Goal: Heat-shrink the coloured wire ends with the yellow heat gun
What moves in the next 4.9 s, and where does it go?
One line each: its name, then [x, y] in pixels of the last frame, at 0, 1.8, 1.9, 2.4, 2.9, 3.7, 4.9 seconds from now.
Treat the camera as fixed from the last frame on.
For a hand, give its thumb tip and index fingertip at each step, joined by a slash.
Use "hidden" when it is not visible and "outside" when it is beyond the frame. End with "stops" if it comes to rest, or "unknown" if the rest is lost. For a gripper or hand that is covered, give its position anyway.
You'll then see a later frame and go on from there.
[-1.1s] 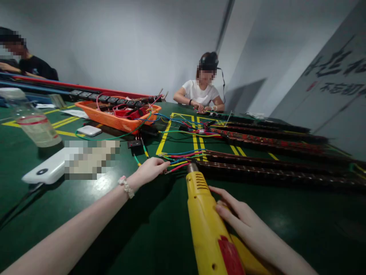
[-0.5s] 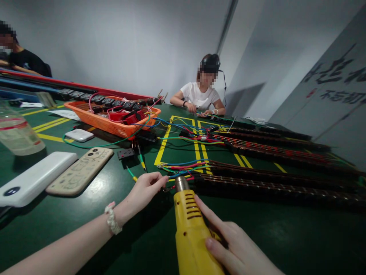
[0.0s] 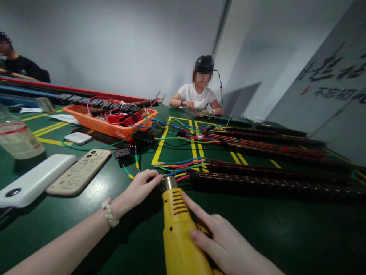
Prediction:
yellow heat gun: [182, 237] [204, 261] [204, 261] [196, 252] [183, 246] [183, 243] [172, 239]
long black strip with coloured wires: [266, 186] [332, 204] [282, 190] [276, 189] [275, 189] [274, 188] [285, 191]
left hand: [164, 175]/[159, 185] [162, 175]/[160, 182] [163, 174]/[161, 181] [165, 167]/[162, 177] stops
right hand: [191, 228]/[188, 195] [232, 214]/[220, 179] [222, 216]/[207, 191] [210, 232]/[187, 195] [195, 229]/[178, 190] [200, 224]/[183, 187] [191, 227]/[174, 187]

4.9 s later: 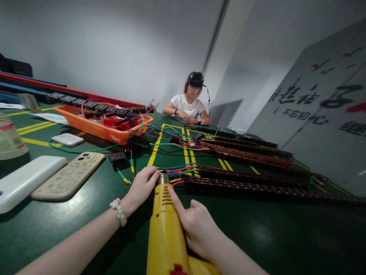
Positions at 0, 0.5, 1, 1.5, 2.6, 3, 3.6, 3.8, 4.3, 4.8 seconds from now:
yellow heat gun: [168, 237] [167, 231] [168, 230] [168, 230] [186, 230] [184, 232] [164, 234] [164, 233] [180, 228] [186, 228]
long black strip with coloured wires: [260, 190] [261, 190] [261, 191] [262, 191] [265, 191] [268, 190] [263, 190] [261, 190] stops
left hand: [160, 171]/[157, 179] [160, 171]/[158, 179] [161, 171]/[157, 179] [160, 172]/[157, 178] [162, 173]/[157, 180] [163, 174]/[154, 186] stops
right hand: [184, 227]/[170, 189] [183, 226]/[171, 188] [185, 228]/[171, 189] [185, 230]/[171, 189] [205, 231]/[192, 190] [202, 235]/[188, 192] [183, 236]/[168, 193] [184, 235]/[169, 193] [202, 230]/[184, 191] [205, 225]/[191, 203]

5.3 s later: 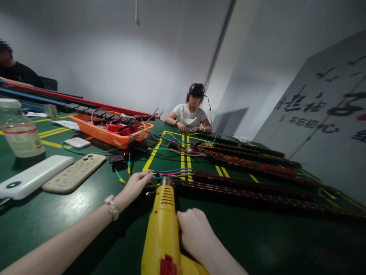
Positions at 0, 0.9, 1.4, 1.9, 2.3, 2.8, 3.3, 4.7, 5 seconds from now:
yellow heat gun: [163, 233] [150, 230] [169, 231] [181, 236] [179, 234] [183, 239] stops
long black strip with coloured wires: [254, 186] [254, 186] [254, 186] [254, 186] [254, 186] [252, 188] [259, 187] [269, 208] [269, 207]
left hand: [154, 173]/[150, 183] [153, 173]/[151, 182] [153, 173]/[148, 184] [153, 173]/[149, 183] [175, 165]/[170, 166] [188, 174]/[183, 169] [209, 178]/[202, 166] [207, 197]/[194, 193] [202, 192]/[190, 186]
right hand: [180, 224]/[177, 226] [171, 226]/[167, 224] [187, 225]/[181, 223] [199, 239]/[188, 237] [197, 246]/[191, 239] [204, 214]/[201, 205] [242, 186]/[230, 188] [230, 201]/[230, 202] [229, 202]/[229, 201]

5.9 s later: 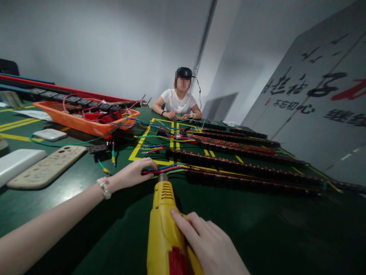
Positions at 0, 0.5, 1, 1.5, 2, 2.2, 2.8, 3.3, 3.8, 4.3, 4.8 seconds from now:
yellow heat gun: [167, 229] [165, 251] [148, 262] [125, 273] [150, 266] [168, 257] [193, 236] [182, 236] [142, 255] [111, 268] [139, 265]
long black strip with coloured wires: [249, 183] [247, 190] [255, 204] [254, 208] [255, 207] [254, 207] [266, 215] [261, 213] [252, 213] [252, 210] [255, 203]
left hand: [155, 174]/[157, 171] [138, 177]/[136, 176] [133, 173]/[125, 181] [132, 173]/[124, 181] [132, 174]/[124, 180] [132, 174]/[124, 180] [132, 174]/[125, 181] [132, 174]/[127, 182] [133, 175]/[129, 180] [131, 170]/[128, 175] [131, 172]/[128, 178]
right hand: outside/[170, 213] outside/[172, 216] outside/[150, 222] outside/[132, 229] outside/[154, 225] outside/[172, 222] outside/[199, 211] outside/[187, 209] outside/[152, 219] outside/[126, 221] outside/[148, 222]

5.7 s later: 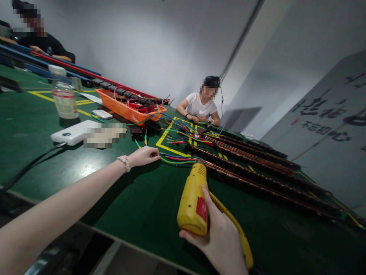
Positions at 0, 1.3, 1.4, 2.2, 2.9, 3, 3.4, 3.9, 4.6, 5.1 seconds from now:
yellow heat gun: [194, 202] [151, 203] [153, 204] [188, 209] [195, 202] [195, 202] [192, 201] [169, 206] [158, 206] [180, 209]
right hand: [183, 229]/[205, 188] [136, 258]/[162, 181] [137, 259]/[163, 182] [179, 253]/[196, 190] [185, 230]/[205, 187] [185, 230]/[204, 187] [183, 232]/[202, 185] [156, 253]/[180, 185] [142, 267]/[164, 183] [172, 265]/[186, 188]

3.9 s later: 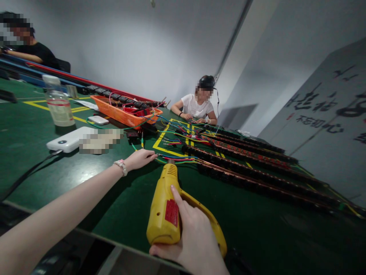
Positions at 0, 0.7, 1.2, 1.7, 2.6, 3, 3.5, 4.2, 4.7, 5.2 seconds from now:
yellow heat gun: [165, 206] [154, 207] [177, 209] [193, 201] [192, 201] [193, 201] [188, 202] [147, 202] [160, 209] [180, 210]
long black strip with coloured wires: [261, 186] [261, 184] [261, 183] [264, 184] [254, 181] [255, 182] [257, 184] [255, 183] stops
right hand: [153, 254]/[175, 186] [140, 268]/[160, 184] [170, 264]/[182, 187] [181, 236]/[202, 187] [184, 228]/[202, 186] [185, 229]/[201, 185] [178, 235]/[197, 186] [126, 258]/[156, 183] [144, 267]/[166, 188] [167, 261]/[186, 191]

